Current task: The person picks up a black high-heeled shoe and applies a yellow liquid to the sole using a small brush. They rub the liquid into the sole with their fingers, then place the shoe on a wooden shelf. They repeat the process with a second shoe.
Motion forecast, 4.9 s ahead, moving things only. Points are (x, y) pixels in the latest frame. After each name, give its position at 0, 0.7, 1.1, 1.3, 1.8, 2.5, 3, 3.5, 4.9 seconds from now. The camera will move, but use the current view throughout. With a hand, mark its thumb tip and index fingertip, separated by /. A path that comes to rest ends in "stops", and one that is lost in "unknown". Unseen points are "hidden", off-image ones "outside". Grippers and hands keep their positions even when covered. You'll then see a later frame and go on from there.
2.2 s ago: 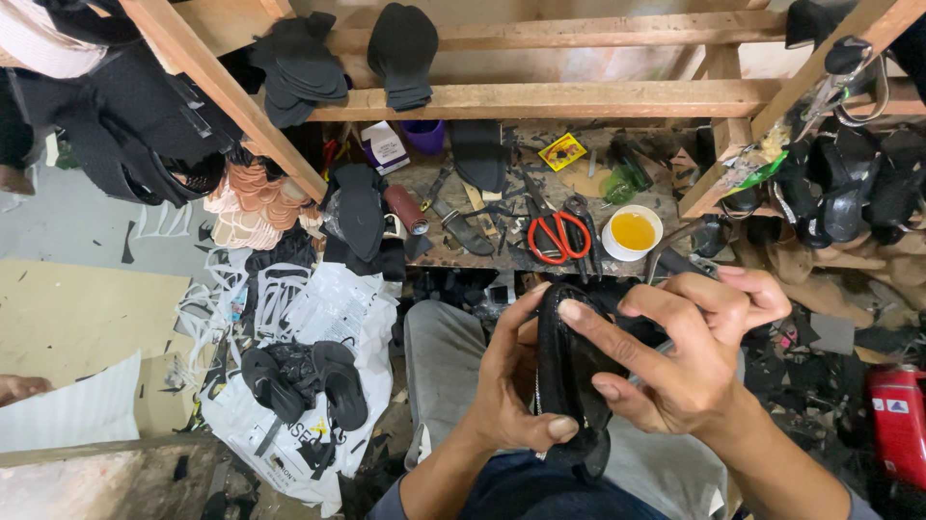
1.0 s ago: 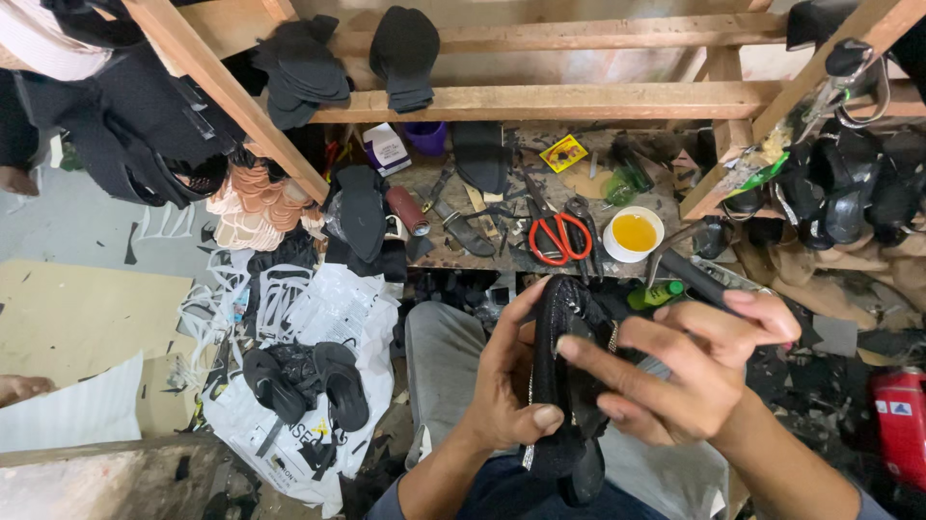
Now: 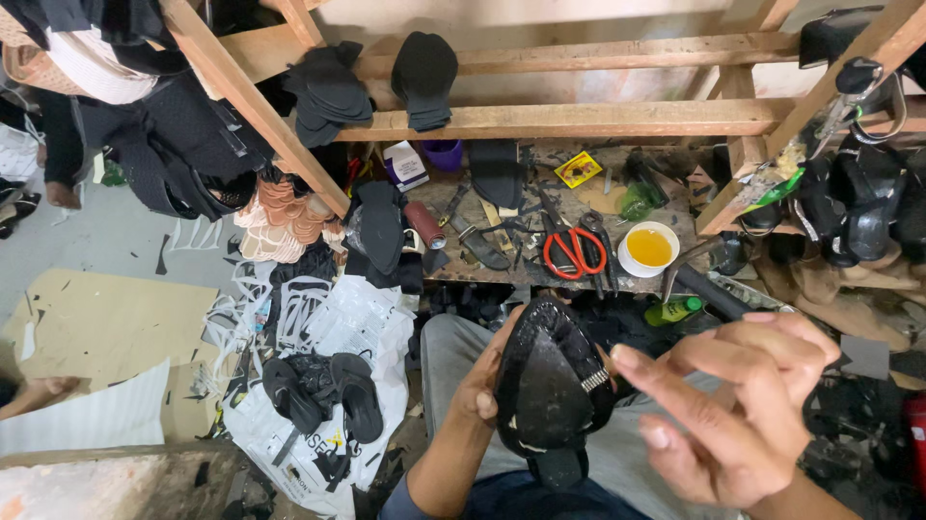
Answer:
black pointed high-heeled shoe with rhinestone strap: (553, 390) (515, 386) (540, 363) (573, 359) (572, 371) (573, 374) (561, 375) (522, 381) (560, 379)
left hand: (490, 401)/(560, 304) (463, 336)/(518, 328) (497, 326)/(522, 276) (541, 339)/(551, 275) (546, 361)/(562, 281) (545, 353)/(563, 286) (520, 325)/(552, 282) (476, 358)/(524, 340) (528, 341)/(573, 344)
right hand: (639, 416)/(633, 357) (629, 267)/(645, 263) (650, 264)/(638, 259) (627, 349)/(592, 283) (606, 344)/(596, 273) (610, 395)/(585, 322) (661, 320)/(626, 285) (634, 263)/(644, 259) (607, 368)/(571, 298)

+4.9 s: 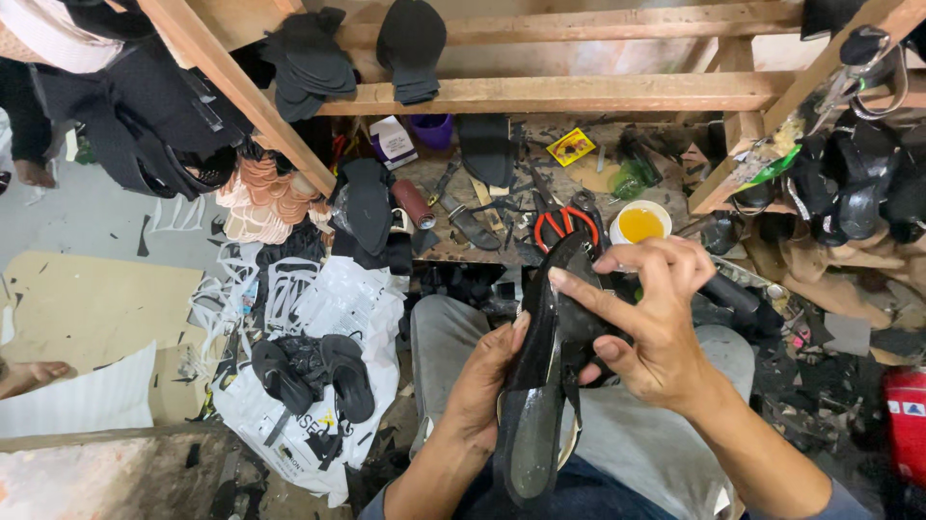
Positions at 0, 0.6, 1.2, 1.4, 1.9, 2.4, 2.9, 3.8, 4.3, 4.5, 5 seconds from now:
black pointed high-heeled shoe with rhinestone strap: (550, 361) (552, 359) (551, 345) (547, 340) (552, 344) (557, 347) (563, 363) (618, 303) (622, 323) (667, 344) (575, 341)
left hand: (517, 323)/(563, 326) (518, 313)/(549, 313) (511, 310)/(551, 307) (508, 298)/(541, 297) (510, 299)/(549, 300) (520, 314)/(554, 308) (535, 325)/(569, 328) (463, 341)/(501, 345) (473, 351)/(509, 354) (524, 336)/(592, 350) (513, 344)/(540, 341)
right hand: (598, 351)/(561, 280) (581, 368)/(557, 296) (569, 404)/(547, 338) (564, 415)/(544, 351) (565, 409)/(547, 350) (569, 411)/(545, 363) (610, 369)/(573, 324) (672, 274)/(700, 196) (700, 297)/(750, 235) (771, 321)/(824, 252) (737, 269)/(734, 234)

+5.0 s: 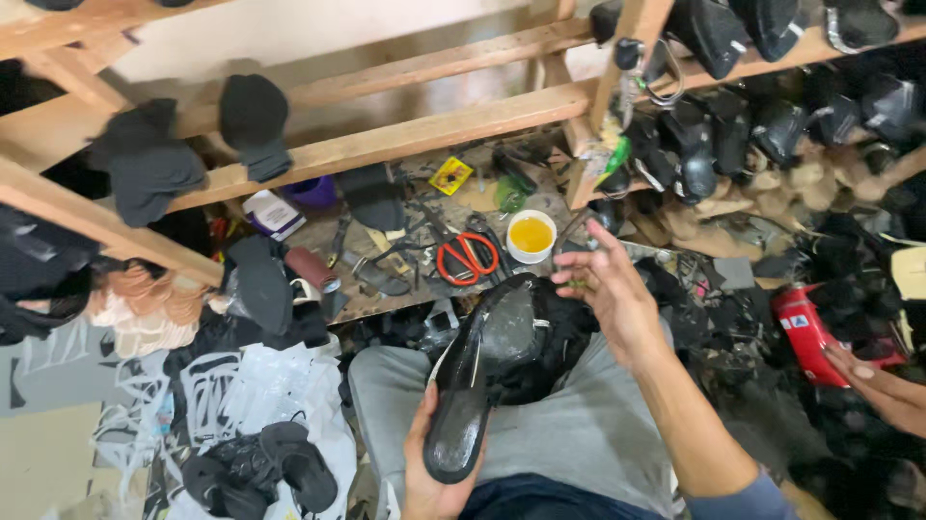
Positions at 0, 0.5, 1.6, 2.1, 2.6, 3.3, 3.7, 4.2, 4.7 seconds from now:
black pointed high-heeled shoe with rhinestone strap: (485, 368) (380, 401) (434, 380) (463, 372) (440, 356) (398, 394) (413, 382) (421, 351) (449, 322)
red-handled scissors: (462, 251) (457, 256) (690, 294) (862, 317) hidden hidden hidden hidden hidden
left hand: (427, 390)/(453, 378) (334, 448)/(356, 428) (382, 406)/(407, 383) (412, 385)/(437, 367) (389, 373)/(414, 360) (347, 424)/(371, 403) (364, 408)/(386, 386) (383, 368)/(403, 353) (402, 346)/(431, 319)
right hand: (599, 261)/(592, 228) (426, 232)/(418, 188) (684, 263)/(744, 156) (807, 325)/(862, 283) (725, 252)/(749, 209) (529, 279)/(521, 243) (553, 249)/(528, 222) (537, 251)/(520, 247) (461, 397)/(439, 329)

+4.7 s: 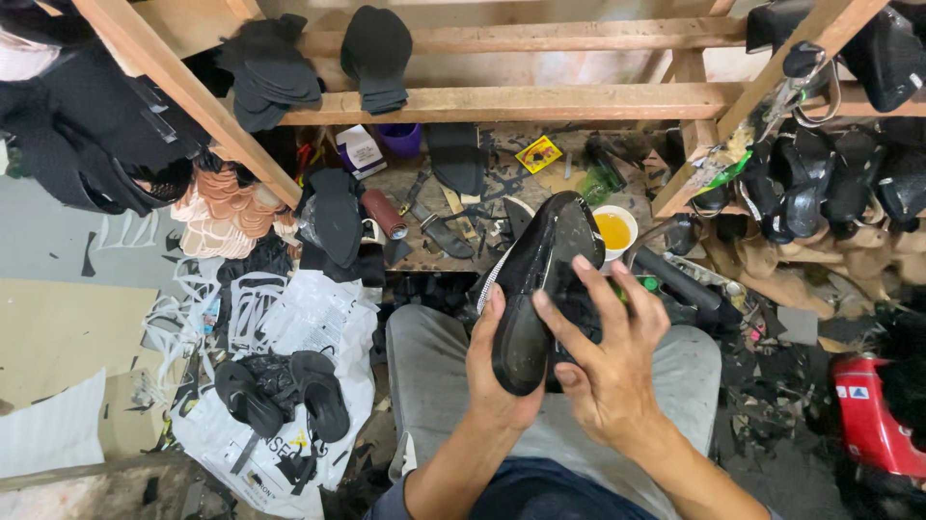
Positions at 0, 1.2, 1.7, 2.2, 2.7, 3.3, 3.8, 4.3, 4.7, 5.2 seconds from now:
black pointed high-heeled shoe with rhinestone strap: (541, 286) (539, 287) (540, 287) (542, 292) (553, 304) (558, 308) (547, 334) (523, 318) (498, 317) (467, 320)
left hand: (490, 297)/(523, 279) (467, 302)/(513, 293) (466, 299)/(514, 296) (474, 292)/(526, 298) (486, 289)/(533, 304) (480, 282)/(518, 301) (396, 301)/(419, 279) (508, 324)/(481, 245) (473, 305)/(462, 252) (424, 289)/(444, 272)
right hand: (557, 354)/(542, 287) (532, 374)/(524, 315) (527, 392)/(516, 327) (528, 413)/(506, 353) (526, 420)/(503, 368) (599, 348)/(598, 275) (623, 377)/(616, 270) (585, 390)/(576, 308) (559, 381)/(555, 307) (603, 294)/(596, 244)

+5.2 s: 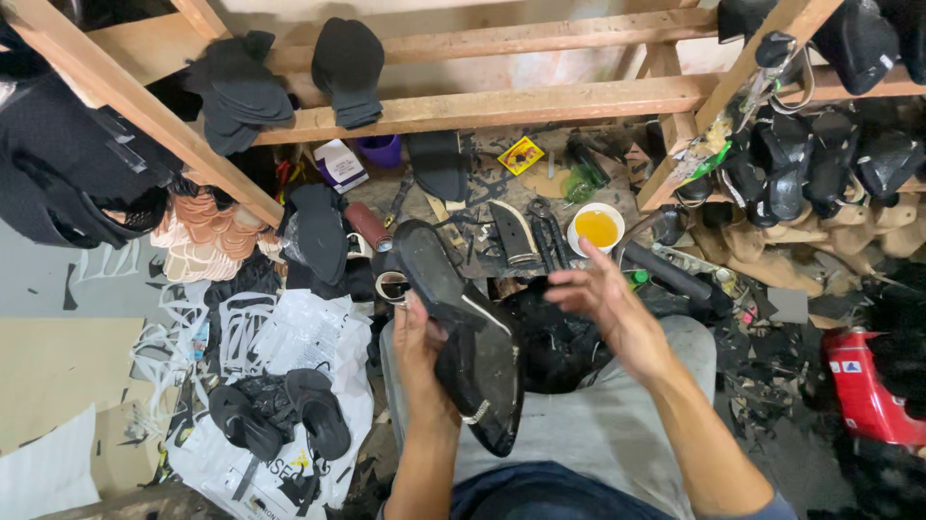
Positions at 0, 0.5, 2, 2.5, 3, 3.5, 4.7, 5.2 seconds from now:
black pointed high-heeled shoe with rhinestone strap: (460, 335) (491, 374) (518, 388) (514, 390) (515, 388) (501, 380) (493, 331) (507, 340)
left hand: (413, 307)/(432, 287) (451, 330)/(484, 307) (492, 329)/(515, 313) (491, 329)/(514, 319) (495, 332)/(518, 322) (477, 318)/(517, 323) (464, 313)/(486, 293) (472, 328)/(497, 286)
right hand: (596, 298)/(584, 247) (613, 254)/(604, 246) (588, 334)/(521, 313) (585, 337)/(516, 329) (595, 320)/(522, 308) (584, 332)/(535, 318) (554, 359)/(498, 347) (567, 331)/(517, 305)

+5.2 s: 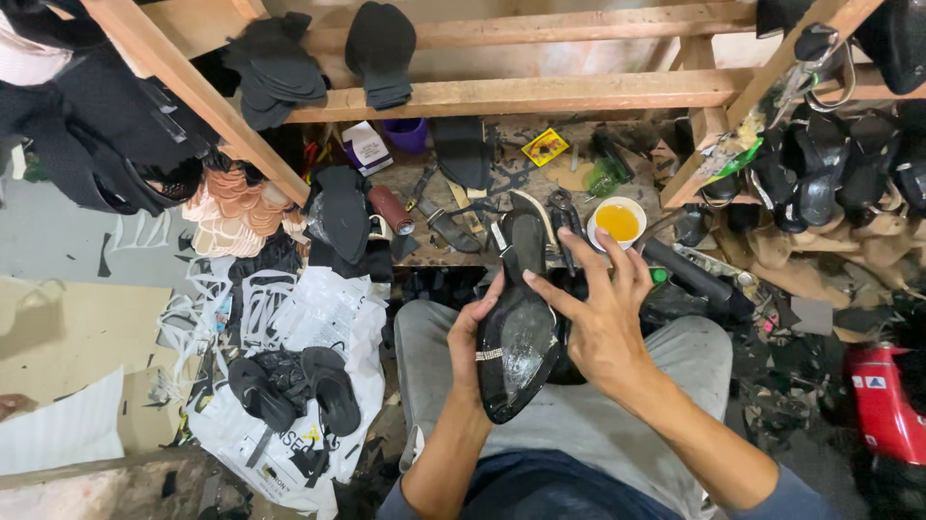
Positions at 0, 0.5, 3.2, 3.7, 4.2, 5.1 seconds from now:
black pointed high-heeled shoe with rhinestone strap: (518, 318) (512, 329) hidden outside stops
left hand: (485, 304)/(511, 266) (487, 308)/(515, 287) outside outside outside outside
right hand: (577, 312)/(531, 282) (600, 309)/(606, 258) unknown

